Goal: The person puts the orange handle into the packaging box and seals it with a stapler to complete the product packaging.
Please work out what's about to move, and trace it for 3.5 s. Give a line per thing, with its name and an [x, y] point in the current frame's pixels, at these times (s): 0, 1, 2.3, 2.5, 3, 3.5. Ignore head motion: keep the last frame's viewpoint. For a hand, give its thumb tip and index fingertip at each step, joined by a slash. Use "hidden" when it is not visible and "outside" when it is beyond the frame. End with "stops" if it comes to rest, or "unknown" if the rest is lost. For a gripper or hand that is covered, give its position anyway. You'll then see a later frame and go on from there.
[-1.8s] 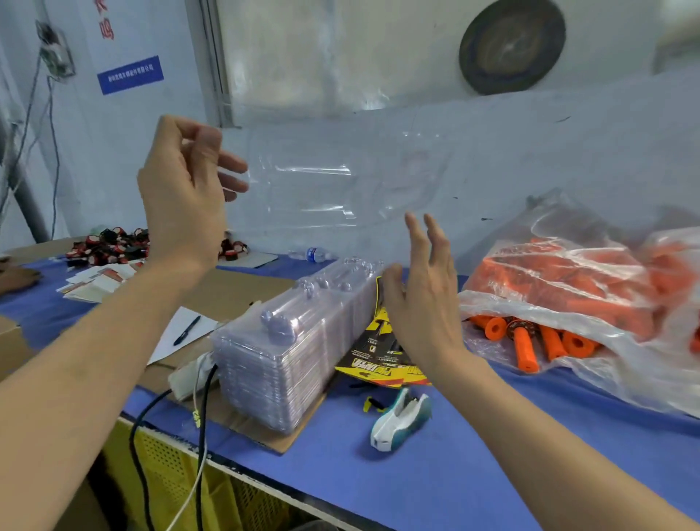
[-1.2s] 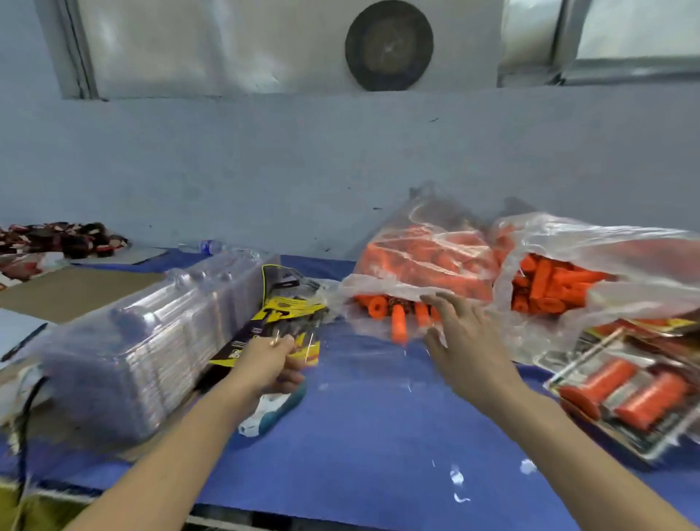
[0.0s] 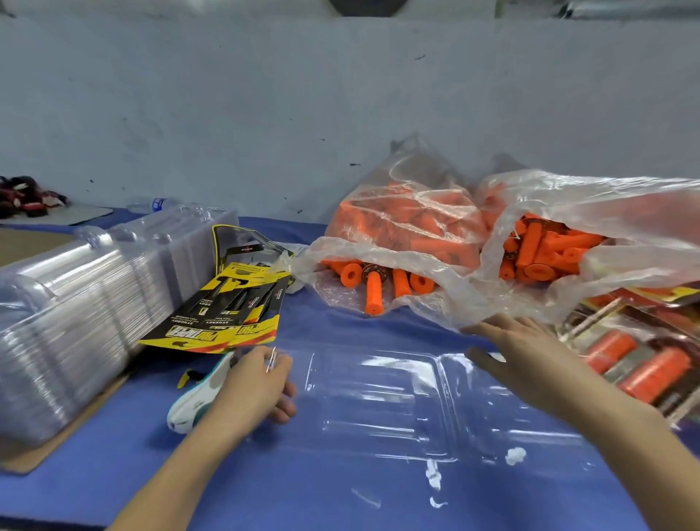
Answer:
clear plastic clamshell package: [443, 403] [436, 414] [446, 381] [428, 381] [405, 381] [403, 381]
black and yellow printed insert card: [224, 309] [224, 309] [224, 309] [224, 309] [227, 309] [238, 296]
left hand: [284, 353]/[282, 360] [339, 380]/[343, 368] [332, 337]/[327, 326] [283, 338]/[265, 311] [231, 339]/[228, 339] [221, 321]/[211, 326]
right hand: [465, 344]/[455, 320] [395, 357]/[384, 339] [396, 350]/[388, 329] [397, 348]/[387, 328] [383, 355]/[373, 334] [384, 356]/[373, 331]

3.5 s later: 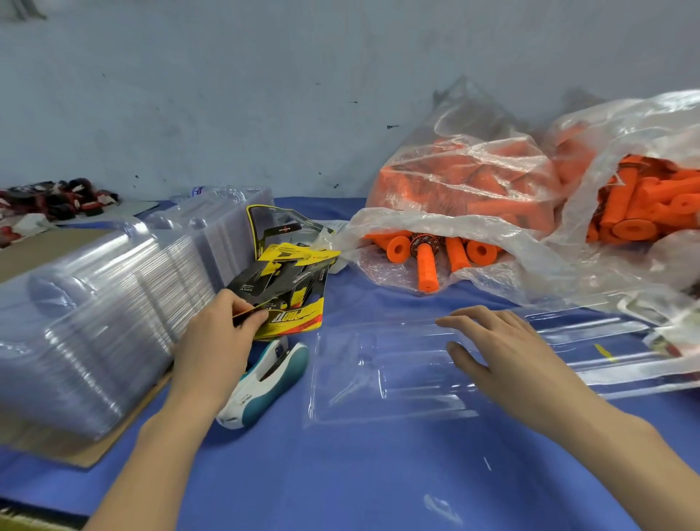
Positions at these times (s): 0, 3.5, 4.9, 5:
clear plastic clamshell package: [476, 370] [511, 383] [620, 406] [620, 406]
black and yellow printed insert card: [279, 279] [336, 341] [548, 372] [552, 368]
left hand: [263, 308]/[252, 314] [177, 196]/[218, 264] [480, 444]/[466, 355] [503, 446]/[478, 351]
right hand: [449, 341]/[434, 312] [502, 345]/[499, 311] [569, 247]/[559, 231] [565, 246]/[561, 230]

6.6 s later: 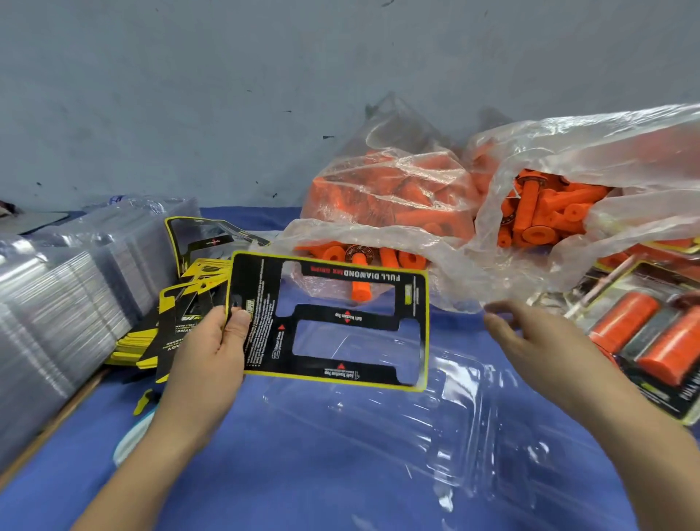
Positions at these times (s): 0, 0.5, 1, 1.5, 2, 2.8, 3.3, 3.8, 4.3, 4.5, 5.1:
clear plastic clamshell package: [481, 427] [477, 421] [460, 404] [465, 427] [464, 412] [468, 403] [472, 398] [476, 401] stops
black and yellow printed insert card: [328, 321] [347, 387] [328, 370] [323, 373] [329, 376] [318, 357] [332, 367] [357, 372] [356, 373] [358, 375] [365, 383]
left hand: [242, 306]/[253, 329] [268, 342]/[256, 370] [247, 355]/[236, 377] [239, 358]/[235, 373] [248, 358]/[240, 381] [240, 339]/[243, 339] [256, 344]/[264, 347] [281, 342]/[289, 348] [279, 345]/[285, 361] [281, 348]/[289, 362] [263, 361]/[266, 394]
right hand: [485, 315]/[479, 311] [465, 338]/[470, 350] [439, 327]/[434, 321] [430, 398]/[421, 334] [426, 357]/[404, 323] [459, 333]/[416, 300] [460, 332]/[424, 290] [447, 328]/[419, 297] [446, 330]/[417, 300] [445, 330]/[415, 301] [441, 329]/[411, 304]

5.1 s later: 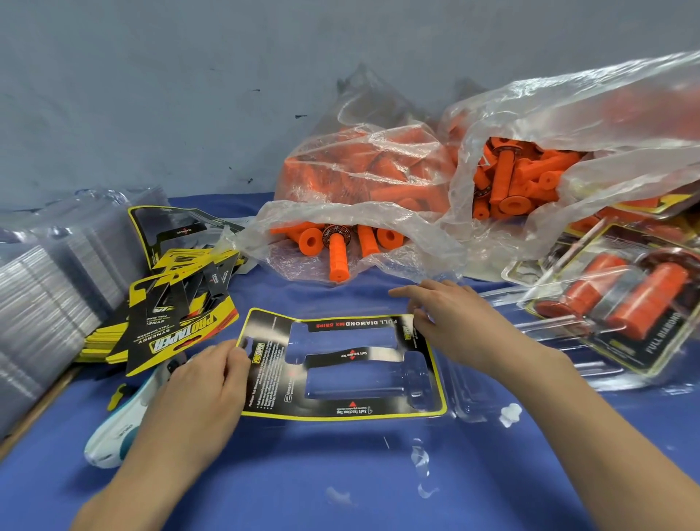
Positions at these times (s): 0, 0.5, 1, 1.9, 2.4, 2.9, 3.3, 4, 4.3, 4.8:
left hand: [236, 346]/[240, 379] [243, 357]/[258, 341] [257, 354]/[262, 344] [242, 359]/[244, 339] [243, 400]/[243, 367] [227, 392]/[237, 366] [239, 399]/[240, 365] [254, 340]/[260, 328] [252, 336]/[257, 324] [255, 337]/[261, 332]
right hand: [416, 303]/[387, 280] [414, 303]/[384, 285] [413, 303]/[384, 290] [405, 309]/[384, 293] stops

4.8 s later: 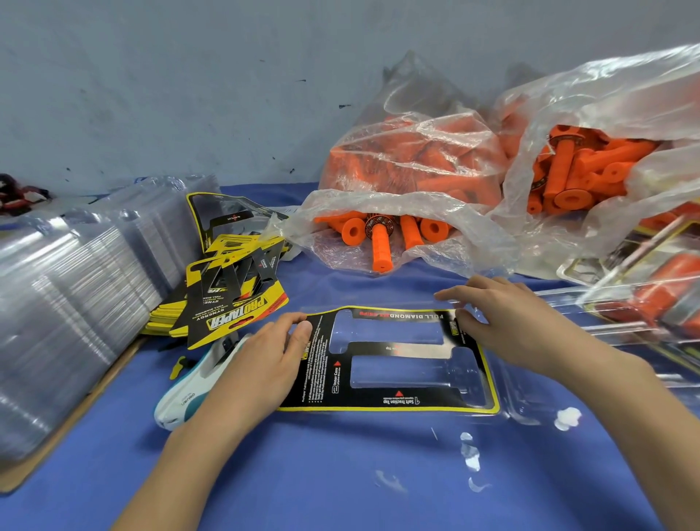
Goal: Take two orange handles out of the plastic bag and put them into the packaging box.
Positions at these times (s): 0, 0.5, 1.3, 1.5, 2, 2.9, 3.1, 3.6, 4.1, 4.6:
left hand: [305, 321]/[309, 317] [284, 326]/[287, 313] [455, 424]/[476, 396] [455, 422]/[473, 395] [461, 430]/[485, 395] [381, 347]/[388, 308] [382, 345]/[391, 305] [496, 339]/[489, 314] [503, 329]/[488, 311] [453, 279]/[441, 265]
right hand: [455, 303]/[430, 286] [456, 299]/[432, 283] [453, 301]/[432, 286] [453, 300]/[432, 286] [452, 301]/[431, 287] [499, 272]/[457, 247] [505, 267]/[467, 246] [500, 283]/[464, 279] [493, 285]/[457, 280] [501, 284]/[463, 274]

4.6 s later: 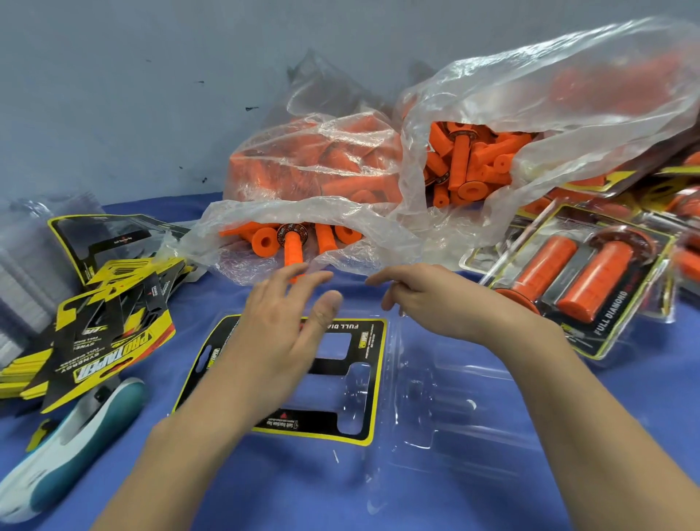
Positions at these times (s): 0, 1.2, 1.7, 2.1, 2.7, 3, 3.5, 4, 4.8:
clear plastic clamshell package: [388, 383] [388, 383] [388, 383] [388, 383] [388, 383] [388, 383] [388, 383] [388, 383] [396, 350]
orange handle grip: [293, 250] [308, 291] [301, 341] [323, 334] [238, 310] [282, 327] [301, 339] [301, 343] [294, 333]
left hand: [334, 291]/[333, 274] [308, 286]/[308, 296] [249, 277]/[258, 274] [232, 279]/[251, 293] [170, 283]/[175, 308] [224, 297]/[224, 323] [246, 310]/[245, 331] [249, 320]/[246, 335] [232, 300]/[237, 319]
right hand: [397, 285]/[363, 279] [352, 243]/[344, 224] [276, 259]/[257, 270] [264, 255]/[248, 275] [351, 282]/[342, 276] [356, 302]/[355, 307] [362, 312]/[352, 308] [360, 312]/[349, 309] [346, 287]/[329, 283]

